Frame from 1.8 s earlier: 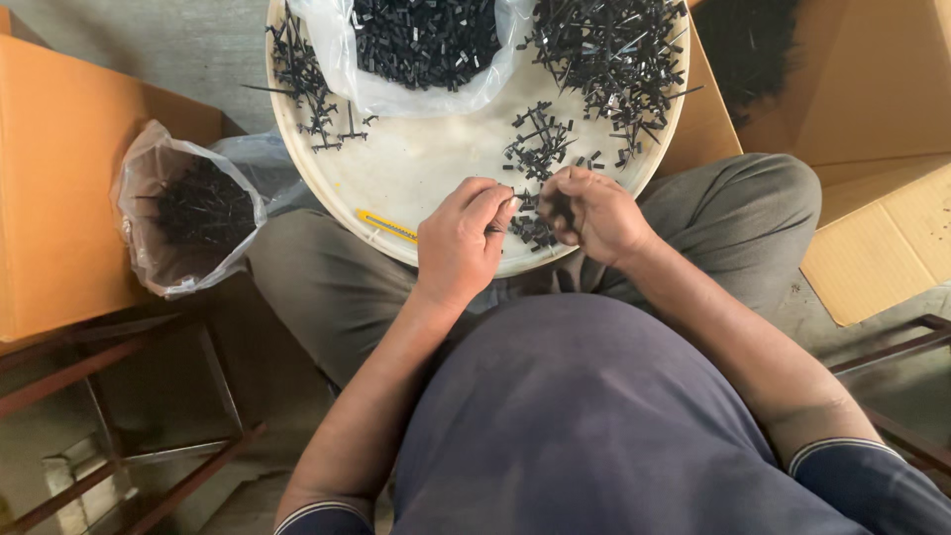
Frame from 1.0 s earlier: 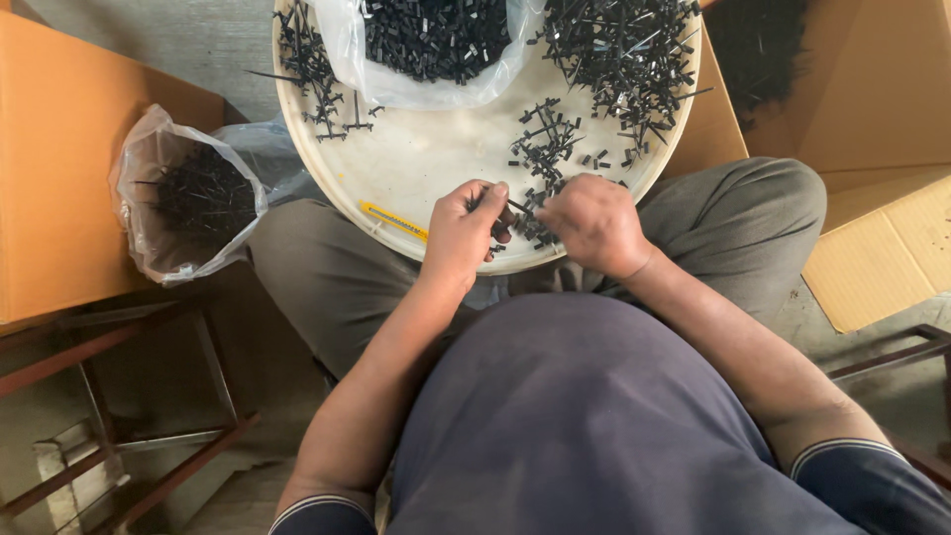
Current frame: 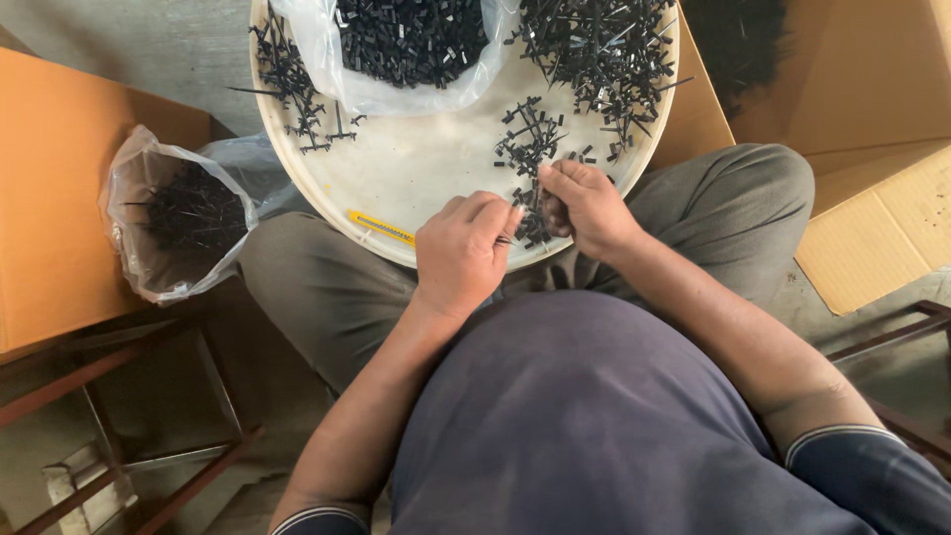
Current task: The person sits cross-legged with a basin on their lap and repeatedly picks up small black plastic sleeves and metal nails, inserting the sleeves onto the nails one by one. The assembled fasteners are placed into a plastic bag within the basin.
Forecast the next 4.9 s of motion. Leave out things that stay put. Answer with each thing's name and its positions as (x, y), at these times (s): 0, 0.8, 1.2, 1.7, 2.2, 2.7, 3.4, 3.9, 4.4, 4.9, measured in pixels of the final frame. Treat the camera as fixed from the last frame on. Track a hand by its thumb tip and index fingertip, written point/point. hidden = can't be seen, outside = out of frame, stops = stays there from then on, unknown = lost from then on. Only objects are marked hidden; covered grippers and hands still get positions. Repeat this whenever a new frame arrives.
black plastic sprue bunch: (504, 238) (441, 195) (268, 33) hidden hidden hidden hidden hidden hidden hidden
black plastic sprue: hidden (492, 210) (492, 210) (492, 210) (456, 196) (282, 120) hidden hidden hidden hidden
black plastic sprue bunch: hidden hidden hidden hidden hidden hidden hidden hidden (509, 178) (513, 199)
left hand: (520, 211)/(503, 220) (433, 167)/(435, 181) (275, 50)/(269, 68) (473, 202)/(463, 166) (467, 202)/(465, 175) (305, 110)/(306, 118) (502, 178)/(520, 130) (498, 174)/(496, 163) (506, 197)/(507, 182) (514, 231)/(493, 188)
right hand: (545, 170)/(546, 191) (543, 198)/(554, 202) (576, 177)/(580, 182) (575, 167)/(567, 169) (577, 162)/(569, 174) (574, 162)/(568, 172) (599, 142)/(588, 161) (578, 151)/(575, 166) (570, 164)/(549, 182) (536, 196)/(540, 194)

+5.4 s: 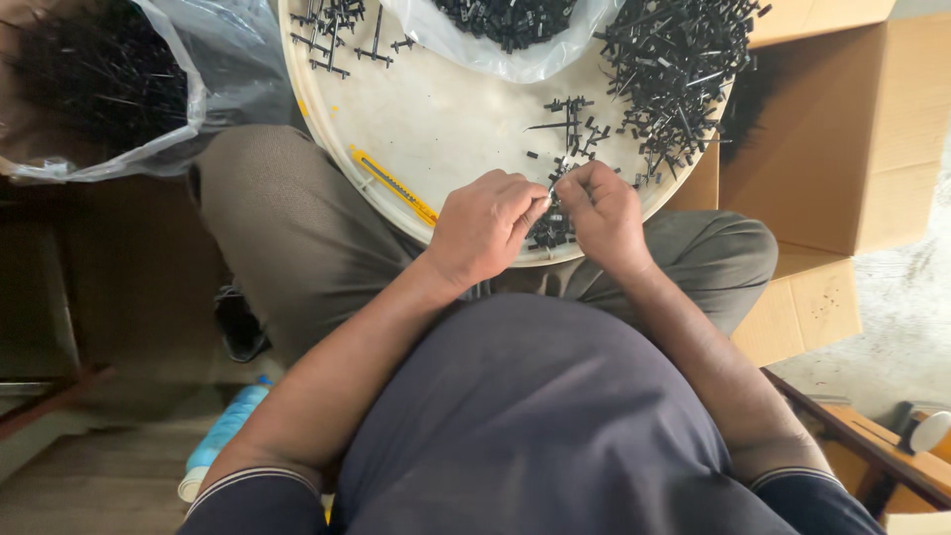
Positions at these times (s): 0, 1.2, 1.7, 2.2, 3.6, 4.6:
black plastic sprue bunch: (547, 193) (542, 198) (514, 197) hidden (494, 184) (541, 205)
left hand: (542, 206)/(537, 202) (539, 195)/(529, 193) (520, 159)/(507, 191) (553, 193)/(536, 205) (500, 147)/(495, 162) (543, 212)/(545, 199)
right hand: (564, 183)/(563, 193) (551, 207)/(558, 207) (582, 194)/(587, 192) (557, 199)/(561, 203) (651, 169)/(648, 180) (554, 202)/(566, 205)

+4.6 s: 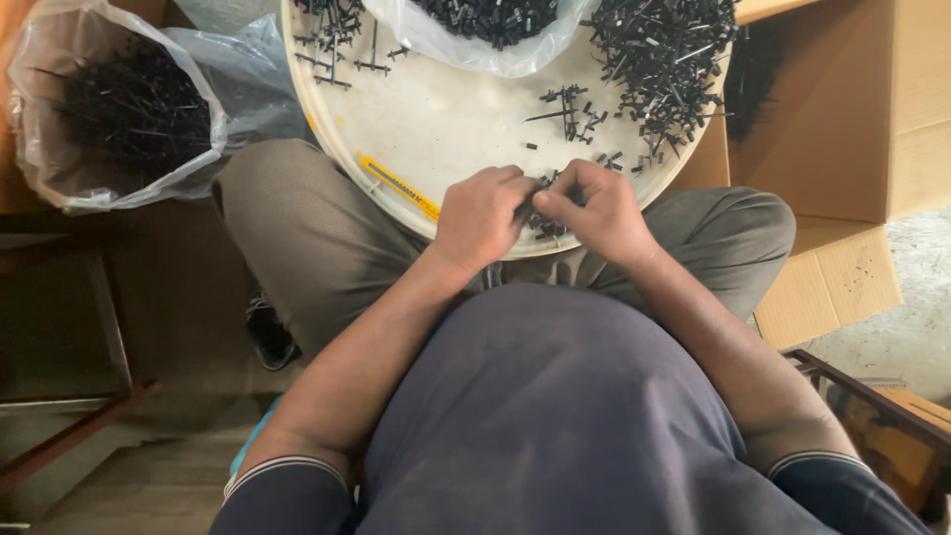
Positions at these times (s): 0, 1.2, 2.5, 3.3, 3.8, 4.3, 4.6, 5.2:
black plastic sprue bunch: (532, 199) (537, 187) hidden (476, 171) (485, 188) (525, 206) (512, 194) hidden
left hand: (534, 205)/(534, 193) (535, 186)/(526, 184) (535, 179)/(519, 181) (466, 139)/(474, 141) (483, 150)/(488, 161) (553, 220)/(544, 194) (536, 186)/(529, 183) (545, 200)/(542, 196)
right hand: (544, 195)/(557, 197) (554, 183)/(554, 194) (576, 171)/(567, 181) (634, 162)/(632, 157) (566, 204)/(580, 197) (570, 175)/(576, 188) (561, 183)/(563, 185) (550, 192)/(558, 199)

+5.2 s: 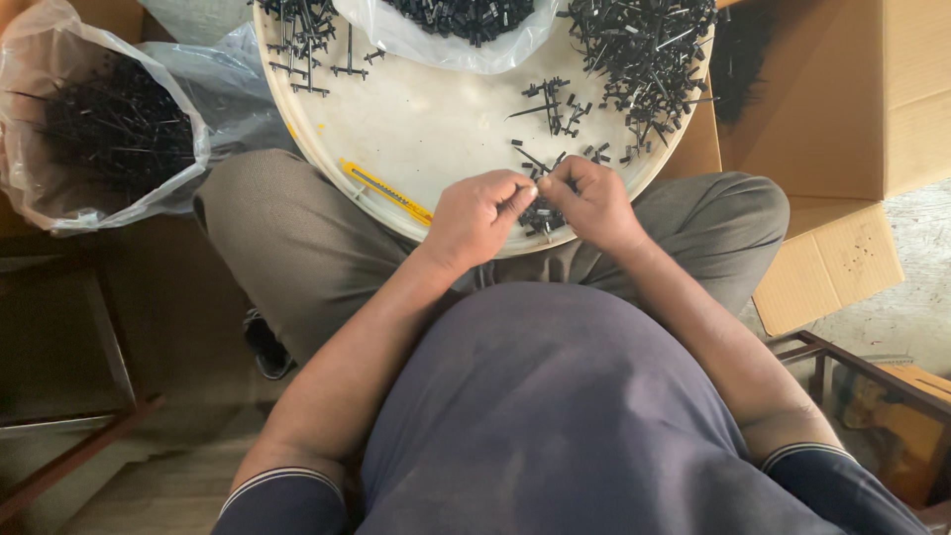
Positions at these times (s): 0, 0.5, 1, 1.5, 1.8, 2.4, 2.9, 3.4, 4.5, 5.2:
left hand: (534, 190)/(531, 187) (535, 193)/(528, 190) (525, 182)/(517, 182) (492, 160)/(490, 185) (509, 163)/(503, 181) (525, 181)/(510, 184) (510, 174)/(490, 191) (471, 146)/(469, 151) (515, 175)/(512, 175) (530, 188)/(523, 179)
right hand: (540, 181)/(549, 188) (544, 168)/(547, 195) (573, 172)/(561, 183) (551, 179)/(568, 179) (561, 176)/(551, 176) (559, 159)/(554, 178) (519, 207)/(532, 205) (617, 152)/(613, 146) (539, 173)/(536, 168) (535, 165)/(543, 186)

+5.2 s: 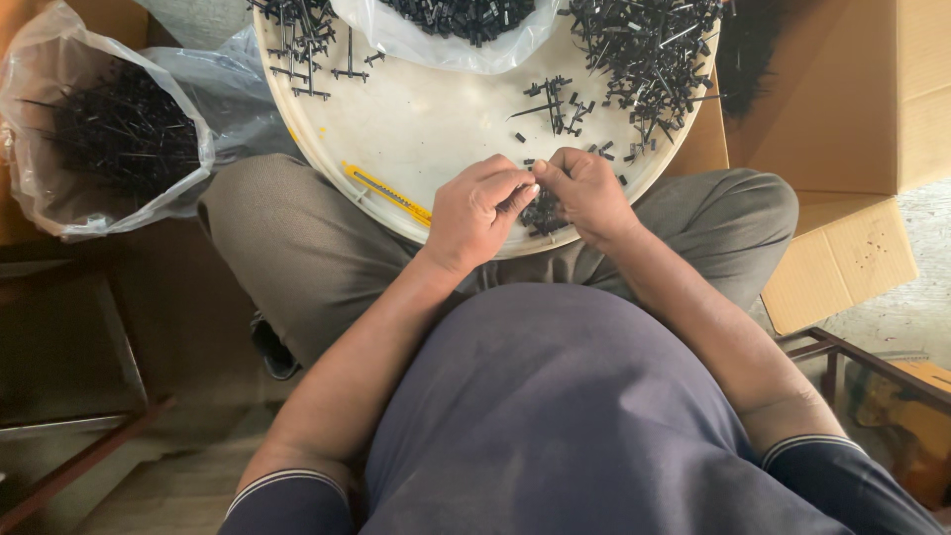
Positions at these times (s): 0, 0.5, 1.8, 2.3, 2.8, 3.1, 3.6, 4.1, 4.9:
black plastic sprue bunch: (498, 186) (500, 190) hidden hidden (483, 194) (471, 178) (487, 181) (507, 194) (504, 193)
left hand: (535, 190)/(528, 181) (522, 179)/(514, 172) (538, 200)/(524, 195) (516, 176)/(502, 180) (486, 152)/(480, 171) (452, 138)/(468, 142) (499, 167)/(505, 161) (530, 197)/(528, 179) (529, 185)/(518, 180)
right hand: (540, 166)/(549, 187) (561, 167)/(552, 176) (546, 161)/(549, 186) (519, 193)/(529, 204) (554, 184)/(561, 188) (570, 207)/(565, 202) (582, 129)/(585, 122) (522, 194)/(531, 186) (560, 157)/(561, 171)

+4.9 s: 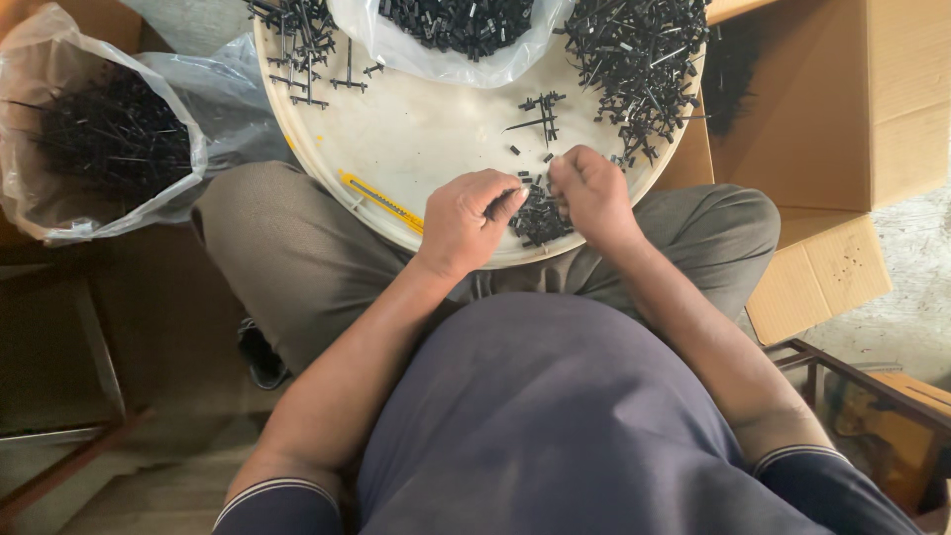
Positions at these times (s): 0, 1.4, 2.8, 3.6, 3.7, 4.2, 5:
black plastic sprue bunch: (501, 201) (473, 179) (470, 202) (481, 200) (479, 201) (504, 205) (492, 194)
left hand: (526, 194)/(515, 188) (495, 163)/(481, 194) (480, 170)/(474, 193) (491, 178)/(477, 185) (498, 185)/(477, 191) (529, 206)/(523, 199) (520, 182)/(504, 185)
right hand: (555, 166)/(556, 180) (555, 178)/(553, 172) (519, 217)/(532, 218) (567, 140)/(583, 141) (574, 146)/(587, 150) (543, 198)/(549, 200) (558, 188)/(548, 190)

